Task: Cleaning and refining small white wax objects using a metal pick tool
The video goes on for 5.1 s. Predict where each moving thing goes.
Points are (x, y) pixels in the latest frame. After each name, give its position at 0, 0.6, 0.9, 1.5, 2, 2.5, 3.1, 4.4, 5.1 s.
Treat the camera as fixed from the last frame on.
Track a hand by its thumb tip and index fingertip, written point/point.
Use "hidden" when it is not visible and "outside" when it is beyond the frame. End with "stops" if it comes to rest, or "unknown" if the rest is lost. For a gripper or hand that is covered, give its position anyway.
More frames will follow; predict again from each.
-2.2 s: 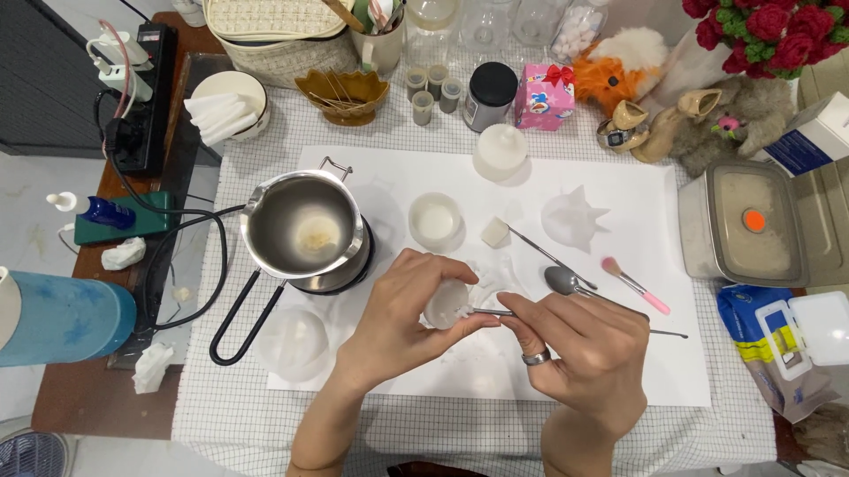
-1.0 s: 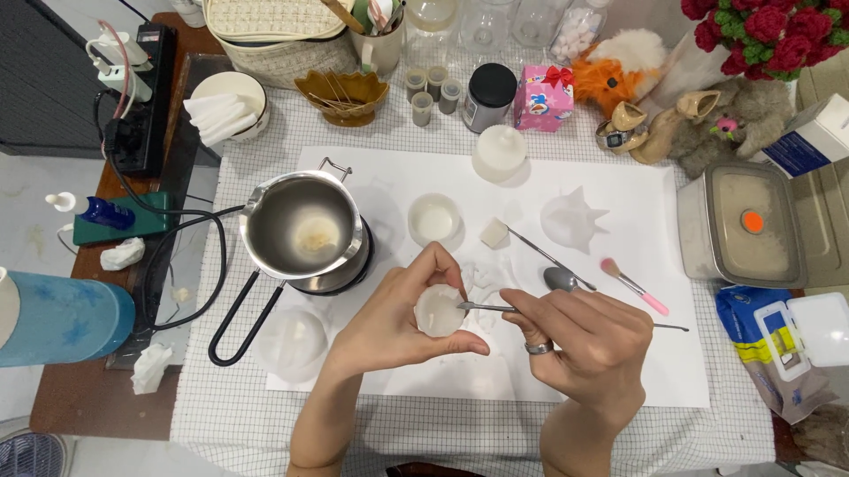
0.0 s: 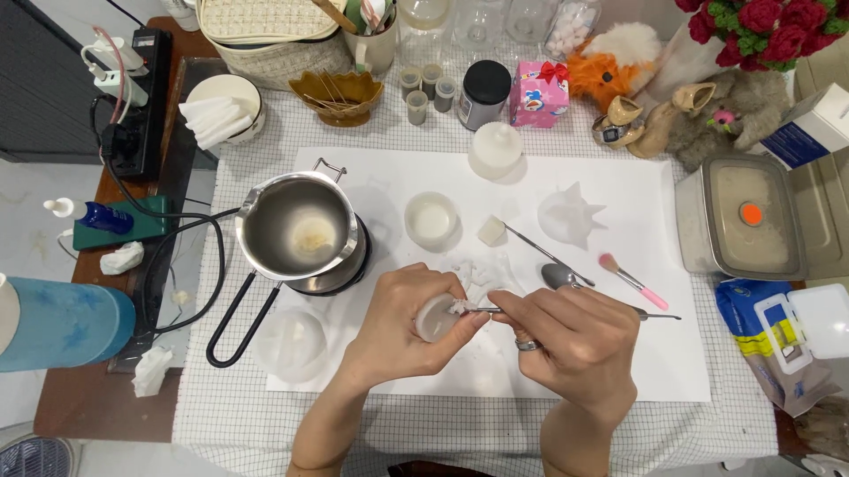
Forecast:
white bell-shaped wax figure: (438, 318) (437, 303) (444, 300) (440, 313) (437, 319) (442, 302) (446, 302) (435, 304) (443, 312)
left hand: (489, 314)/(459, 320) (483, 338)/(450, 289) (491, 330)/(472, 282) (489, 309)/(462, 310) (481, 326)/(448, 334) (486, 339)/(450, 287) (497, 307)/(465, 290) (483, 344)/(455, 293) (498, 315)/(461, 300)
right hand: (527, 293)/(497, 299) (513, 296)/(504, 291) (516, 293)/(498, 287) (527, 293)/(500, 295) (517, 295)/(495, 300) (510, 296)/(499, 291) (545, 297)/(502, 285) (514, 309)/(506, 301) (534, 296)/(507, 293)

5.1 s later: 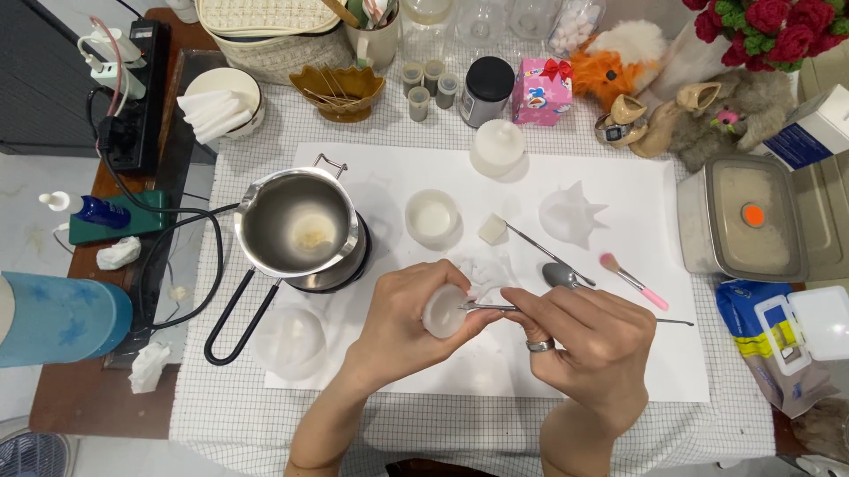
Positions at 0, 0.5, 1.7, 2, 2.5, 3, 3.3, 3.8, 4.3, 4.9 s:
white bell-shaped wax figure: (446, 311) (444, 316) (451, 298) (463, 286) (478, 297) (458, 318) (448, 305) (472, 306) (479, 305) (470, 316)
metal pick tool with flat tip: (503, 307) (502, 310) (546, 302) (548, 292) (543, 316) (548, 299) (535, 319) (509, 332) (522, 342) (512, 349)
left hand: (502, 315)/(464, 299) (490, 315)/(464, 316) (447, 331)/(466, 280) (430, 275)/(504, 277) (454, 291)/(504, 265) (454, 301)/(477, 321) (437, 267)/(453, 296) (447, 292)/(494, 283) (434, 288)/(486, 240) (438, 291)/(478, 291)
right hand: (537, 295)/(510, 293) (548, 300)/(508, 296) (563, 300)/(551, 292) (566, 288)/(545, 286) (531, 304)/(555, 325) (551, 291)/(529, 287) (491, 352)/(517, 314) (472, 325)/(493, 316) (502, 337)/(505, 314) (542, 322)/(499, 310)

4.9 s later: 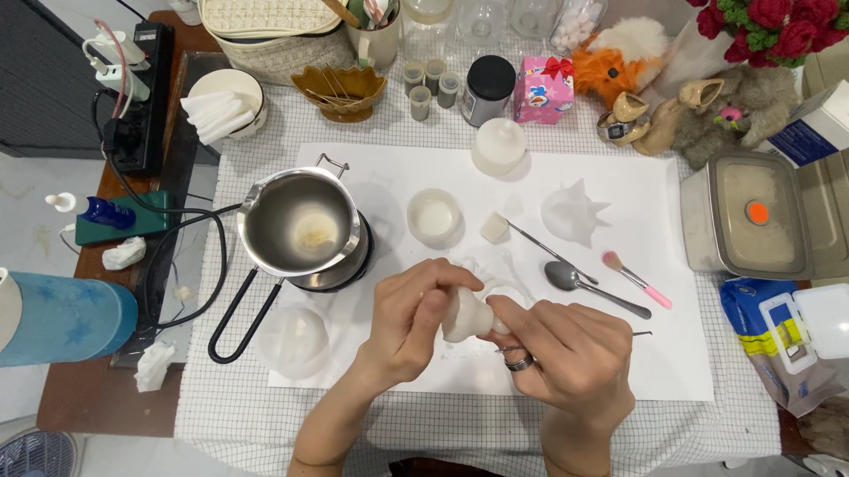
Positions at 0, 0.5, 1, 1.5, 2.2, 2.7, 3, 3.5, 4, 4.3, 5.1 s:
white bell-shaped wax figure: (470, 315) (461, 318) (465, 321) (421, 295) (393, 278) (410, 293) (417, 298) (429, 305) (431, 312) (430, 280) (429, 292)
metal pick tool with flat tip: (512, 348) (500, 350) (525, 362) (528, 307) (470, 309) (449, 313) (459, 309) (474, 304) (476, 300) (485, 291) (479, 287)
left hand: (437, 291)/(477, 290) (436, 309)/(473, 304) (473, 370)/(506, 278) (469, 269)/(444, 261) (436, 245)/(404, 244) (446, 253)/(426, 269) (451, 260)/(434, 282) (470, 295)/(450, 304) (480, 326)/(449, 326) (483, 302)/(439, 260) (487, 297)/(450, 287)
right hand: (542, 321)/(498, 310) (456, 353)/(486, 323) (493, 339)/(493, 326) (522, 308)/(502, 286) (483, 310)/(471, 298) (467, 314)/(459, 303) (474, 309)/(465, 301) (501, 288)/(487, 297) (500, 285)/(490, 295) (515, 281)/(496, 279) (534, 295)/(486, 273)

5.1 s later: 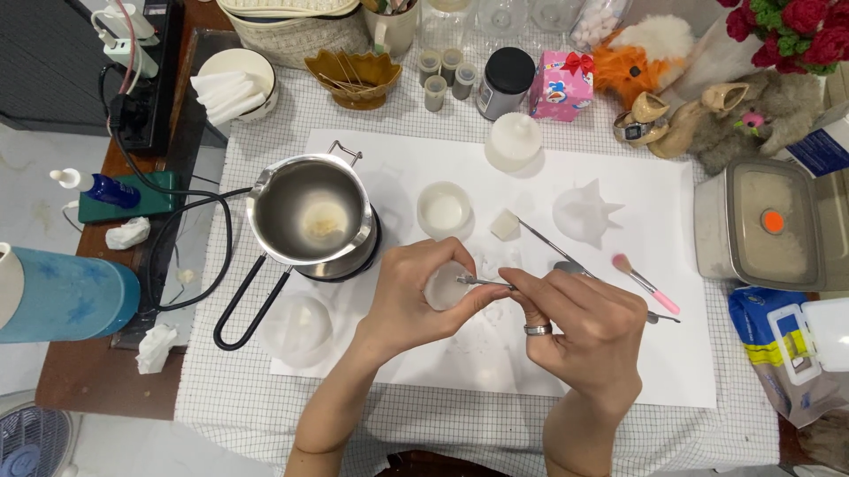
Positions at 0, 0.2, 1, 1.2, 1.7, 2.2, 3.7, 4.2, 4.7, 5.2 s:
white bell-shaped wax figure: (448, 286) (448, 291) (441, 301) (439, 309) (453, 321) (456, 284) (451, 282) (442, 309) (445, 316) (440, 304)
metal pick tool with flat tip: (497, 284) (498, 290) (497, 304) (495, 308) (508, 291) (521, 306) (510, 317) (503, 327) (508, 312) (504, 318)
left hand: (508, 294)/(469, 282) (507, 293)/(469, 290) (497, 307)/(460, 303) (489, 313)/(455, 312) (497, 344)/(476, 336) (502, 341)/(486, 266) (508, 348)/(477, 243) (507, 344)/(472, 291) (508, 349)/(468, 269) (505, 335)/(467, 288)
right hand: (554, 294)/(507, 269) (558, 314)/(508, 274) (555, 312)/(509, 290) (551, 310)/(506, 296) (523, 284)/(521, 291) (543, 302)/(529, 294) (533, 314)/(518, 302) (548, 315)/(511, 309) (531, 308)/(516, 296) (535, 317)/(510, 300)

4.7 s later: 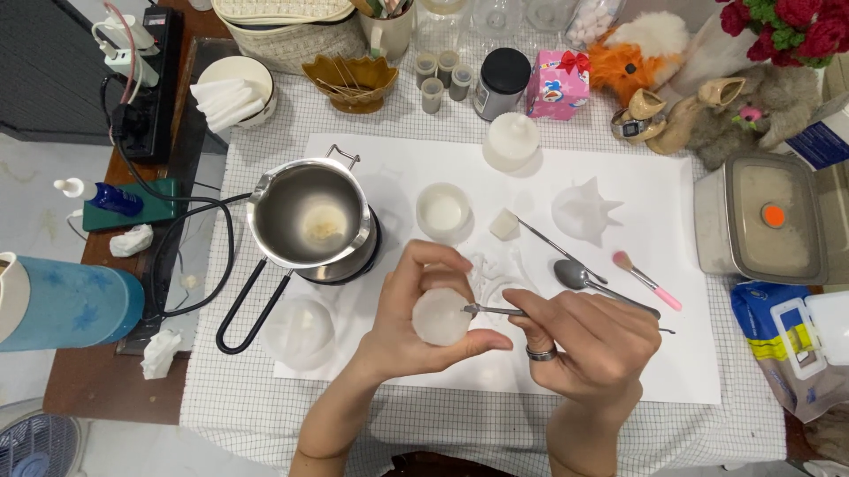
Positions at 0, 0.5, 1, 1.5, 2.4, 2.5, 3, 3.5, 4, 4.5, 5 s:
white bell-shaped wax figure: (442, 317) (437, 304) (436, 301) (431, 318) (446, 298) (444, 288) (440, 320) (439, 309) (434, 326) (443, 300) (438, 321)
left hand: (505, 348)/(464, 270) (501, 334)/(463, 288) (504, 336)/(465, 282) (500, 325)/(467, 306) (501, 336)/(457, 278) (498, 332)/(472, 268) (509, 327)/(477, 309) (501, 328)/(466, 289) (503, 328)/(474, 310) (492, 356)/(453, 263) (505, 319)/(467, 306)
right hand: (526, 307)/(512, 296) (531, 315)/(506, 300) (524, 312)/(507, 297) (530, 308)/(503, 298) (537, 298)/(523, 290) (546, 293)/(518, 293) (540, 307)/(511, 297) (534, 313)/(508, 297) (521, 319)/(506, 292) (527, 308)/(511, 296) (537, 304)/(510, 289)

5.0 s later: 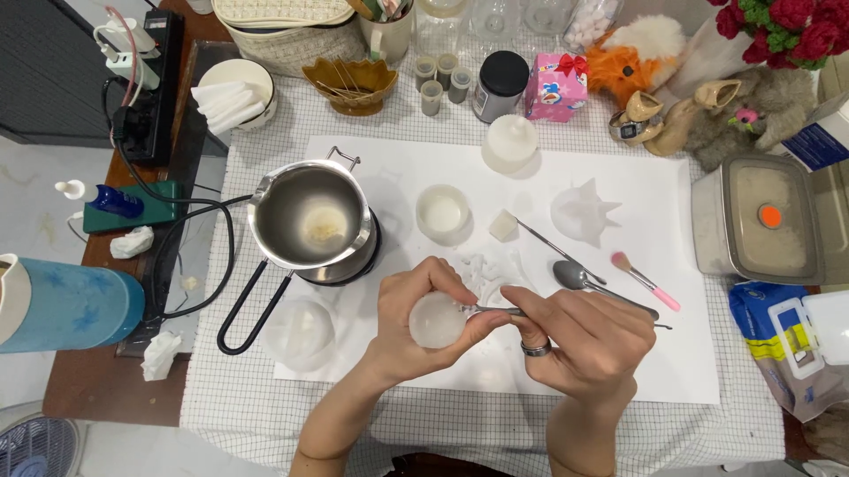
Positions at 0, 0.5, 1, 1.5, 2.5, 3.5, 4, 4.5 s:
white bell-shaped wax figure: (438, 321) (435, 319) (431, 328) (440, 333) (475, 319) (448, 323) (440, 329) (441, 322)
metal pick tool with flat tip: (503, 311) (497, 321) (499, 324) (497, 323) (531, 308) (517, 318) (508, 317) (504, 313)
left hand: (504, 319)/(466, 306) (502, 331)/(455, 299) (498, 327)/(461, 320) (497, 336)/(466, 324) (513, 379)/(491, 302) (513, 329)/(480, 308) (508, 319)/(481, 319) (505, 317)/(484, 313)
right hand: (535, 304)/(509, 289) (518, 325)/(502, 298) (519, 319)/(500, 304) (557, 315)/(507, 305) (545, 300)/(533, 287) (536, 308)/(520, 299) (556, 302)/(512, 295) (540, 299)/(510, 285)

